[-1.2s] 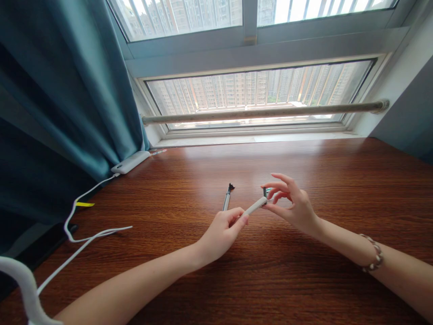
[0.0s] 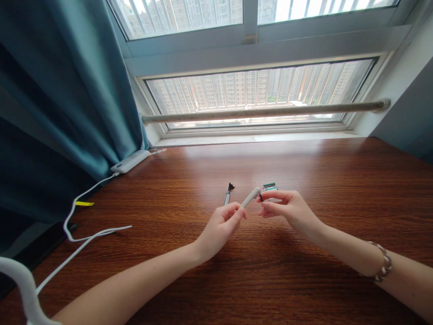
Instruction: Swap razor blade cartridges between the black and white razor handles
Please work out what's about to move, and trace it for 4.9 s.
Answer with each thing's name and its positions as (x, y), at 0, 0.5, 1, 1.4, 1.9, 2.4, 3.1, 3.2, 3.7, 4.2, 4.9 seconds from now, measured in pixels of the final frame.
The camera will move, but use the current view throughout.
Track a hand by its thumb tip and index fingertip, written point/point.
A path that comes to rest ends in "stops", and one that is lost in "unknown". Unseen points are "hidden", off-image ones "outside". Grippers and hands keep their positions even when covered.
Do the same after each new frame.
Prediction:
black and green razor cartridge: (260, 196) (262, 199) (261, 198) (262, 196) (261, 202) (261, 200) (262, 200) (261, 202) (262, 205) (261, 204) (260, 198)
right hand: (264, 205)/(259, 198) (265, 207)/(259, 198) (265, 206)/(259, 195) (265, 203)/(260, 191) (264, 213)/(261, 187) (264, 213)/(258, 187) (263, 211)/(257, 190) (263, 212)/(256, 190) (262, 204)/(254, 196) (264, 203)/(258, 188) (265, 203)/(260, 188)

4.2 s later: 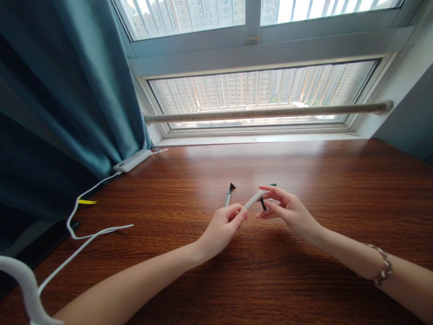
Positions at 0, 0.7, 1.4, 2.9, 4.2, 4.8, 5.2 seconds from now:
black and green razor cartridge: (263, 204) (262, 199) (263, 200) (267, 200) (268, 192) (265, 204) (267, 200)
right hand: (266, 203)/(260, 189) (267, 203)/(262, 189) (265, 206)/(263, 200) (271, 206)/(263, 189) (270, 199)/(260, 185) (264, 213)/(256, 194) (264, 210)/(259, 189)

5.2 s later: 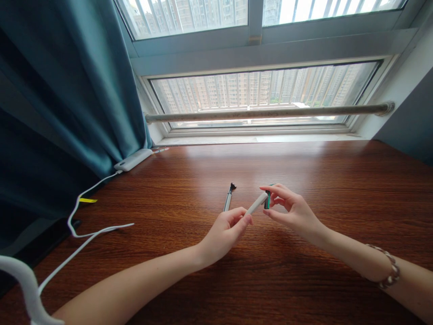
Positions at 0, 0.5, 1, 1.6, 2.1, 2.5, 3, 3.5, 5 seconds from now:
white toothbrush: (248, 212) (248, 213) (248, 213) (237, 224) (237, 230) (245, 236) (251, 229) (249, 225) (249, 225)
black and green razor cartridge: (268, 200) (270, 197) (267, 206) (273, 187) (276, 184) (282, 179) (288, 177) (290, 180) (269, 196)
left hand: (251, 217)/(252, 227) (252, 218)/(252, 228) (252, 218)/(252, 228) (248, 210)/(246, 218) (247, 211)/(248, 219) (251, 214)/(251, 216) (253, 204)/(251, 193) (282, 203)/(269, 187) unknown
right hand: (265, 210)/(260, 189) (268, 209)/(265, 186) (264, 217)/(260, 191) (272, 197)/(269, 181) (275, 189)/(268, 178) (280, 183)/(276, 175) (287, 177)/(284, 175) (289, 180)/(288, 177) (275, 194)/(277, 191)

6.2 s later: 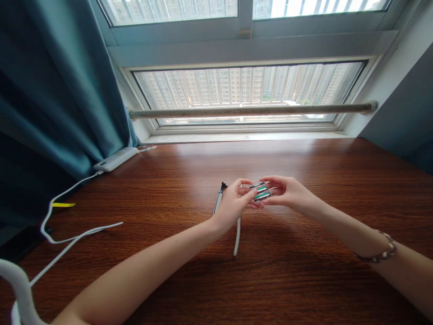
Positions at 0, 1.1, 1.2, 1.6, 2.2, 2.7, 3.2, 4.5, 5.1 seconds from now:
white toothbrush: (239, 226) (239, 226) (239, 226) (239, 226) (249, 219) (279, 201) (274, 209) stops
black and green razor cartridge: (262, 197) (272, 183) stops
black and green razor cartridge: (257, 185) (242, 182) (242, 181) (241, 182) (241, 183) (244, 203) (240, 202) (238, 199) (241, 201)
clear plastic cartridge tray: (261, 193) (272, 182) stops
left hand: (258, 190)/(254, 185) (242, 179)/(240, 183) (243, 179)/(240, 182) (241, 180)/(238, 179) (248, 188)/(247, 178) (250, 213)/(246, 195) (244, 214)/(241, 196) stops
right hand: (264, 205)/(259, 182) (275, 185)/(275, 174) (275, 186)/(275, 175) (274, 186)/(275, 172) (247, 234)/(252, 233) (279, 211)/(273, 198) (282, 218)/(272, 205) (279, 216)/(271, 208) (278, 217)/(270, 209)

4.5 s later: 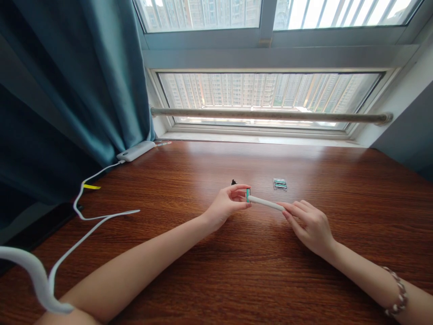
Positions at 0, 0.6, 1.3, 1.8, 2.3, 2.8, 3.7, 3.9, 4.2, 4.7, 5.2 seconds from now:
left hand: (252, 206)/(251, 189) (253, 209)/(253, 191) (251, 205)/(251, 188) (253, 206)/(252, 191) (251, 203)/(250, 188) (253, 204)/(250, 191) (255, 209)/(253, 197) (253, 204)/(250, 194) (256, 209)/(255, 202) (254, 204)/(255, 200) (250, 201)/(252, 191)

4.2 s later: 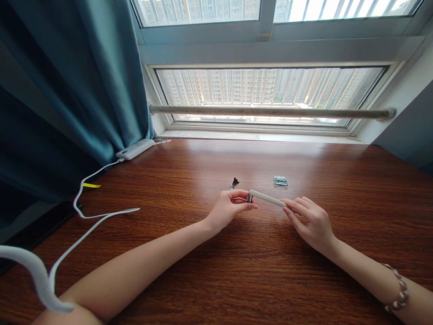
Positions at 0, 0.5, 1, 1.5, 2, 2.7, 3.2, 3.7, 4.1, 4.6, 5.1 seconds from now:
left hand: (256, 207)/(255, 200) (254, 202)/(256, 198) (251, 199)/(253, 189) (256, 207)/(258, 189) (256, 206)/(257, 185) (259, 214)/(262, 195) (260, 214)/(260, 207) (257, 211)/(259, 202) (257, 211)/(254, 193) (258, 214)/(257, 194) (259, 212)/(258, 192)

